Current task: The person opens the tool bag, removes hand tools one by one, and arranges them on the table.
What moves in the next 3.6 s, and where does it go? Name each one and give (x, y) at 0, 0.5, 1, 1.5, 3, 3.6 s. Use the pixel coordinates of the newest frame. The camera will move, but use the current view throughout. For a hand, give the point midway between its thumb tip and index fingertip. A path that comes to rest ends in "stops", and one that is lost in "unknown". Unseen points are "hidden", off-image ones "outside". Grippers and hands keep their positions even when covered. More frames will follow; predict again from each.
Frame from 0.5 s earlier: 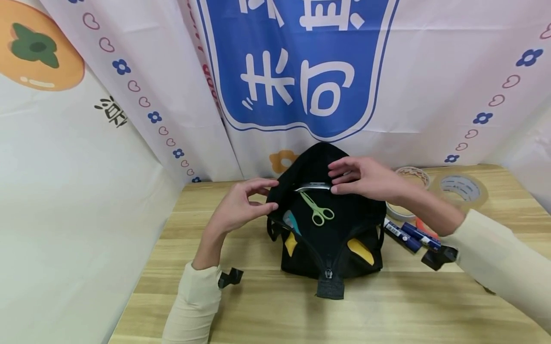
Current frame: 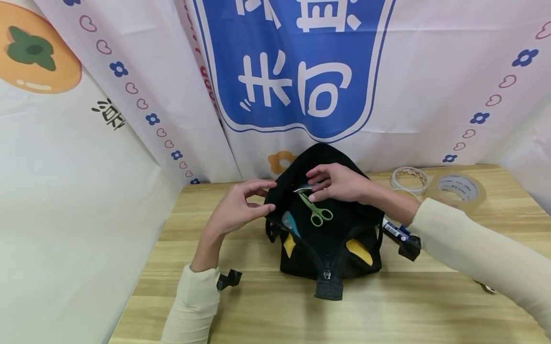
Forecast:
teal utility knife: (292, 226) (292, 226) (292, 226) (293, 225) (314, 210) (349, 199)
right hand: (300, 187) (289, 200) (285, 213) (284, 220) (298, 197) (332, 183)

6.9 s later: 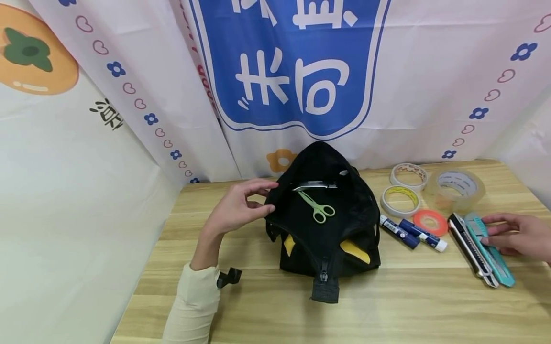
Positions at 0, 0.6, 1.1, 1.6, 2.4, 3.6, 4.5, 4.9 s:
silver utility knife: (315, 185) (315, 185) (315, 185) (315, 185) (315, 185) (315, 185) (303, 199) (306, 204)

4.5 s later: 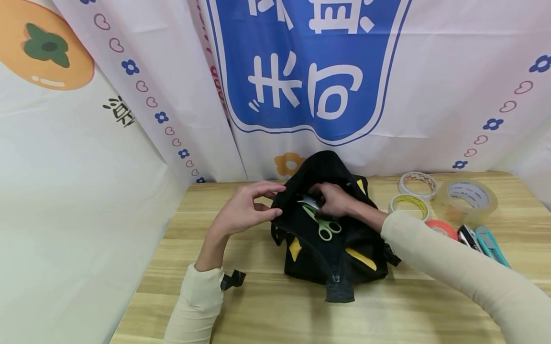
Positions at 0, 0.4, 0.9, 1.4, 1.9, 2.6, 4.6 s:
silver utility knife: (313, 204) (316, 209) (327, 209) (336, 201) (361, 198) (417, 205) hidden
right hand: (306, 202) (306, 208) (312, 203) (320, 195) (343, 191) (396, 198) unknown

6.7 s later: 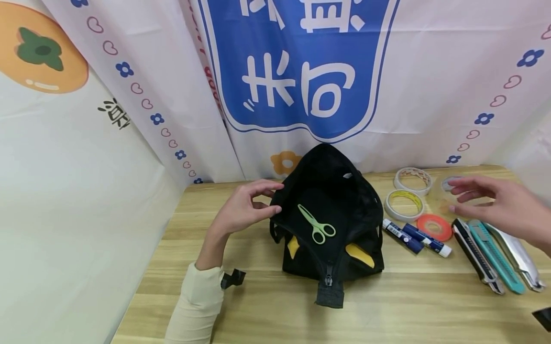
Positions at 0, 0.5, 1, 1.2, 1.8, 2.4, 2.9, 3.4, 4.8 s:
light green scissors: (317, 225) (317, 225) (317, 225) (317, 225) (317, 225) (317, 225) (315, 224) (318, 209) hidden
right hand: (438, 194) (393, 186) (350, 180) (339, 183) (307, 195) (303, 218) (305, 221) (307, 207) unknown

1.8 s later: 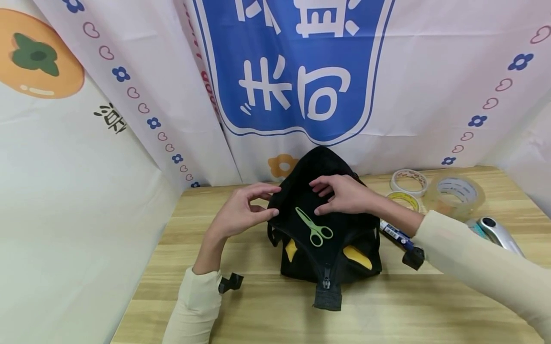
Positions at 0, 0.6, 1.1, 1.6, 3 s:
light green scissors: (314, 228) (314, 228) (313, 226) (315, 211) hidden
right hand: (305, 198) (301, 221) (302, 223) (305, 209) unknown

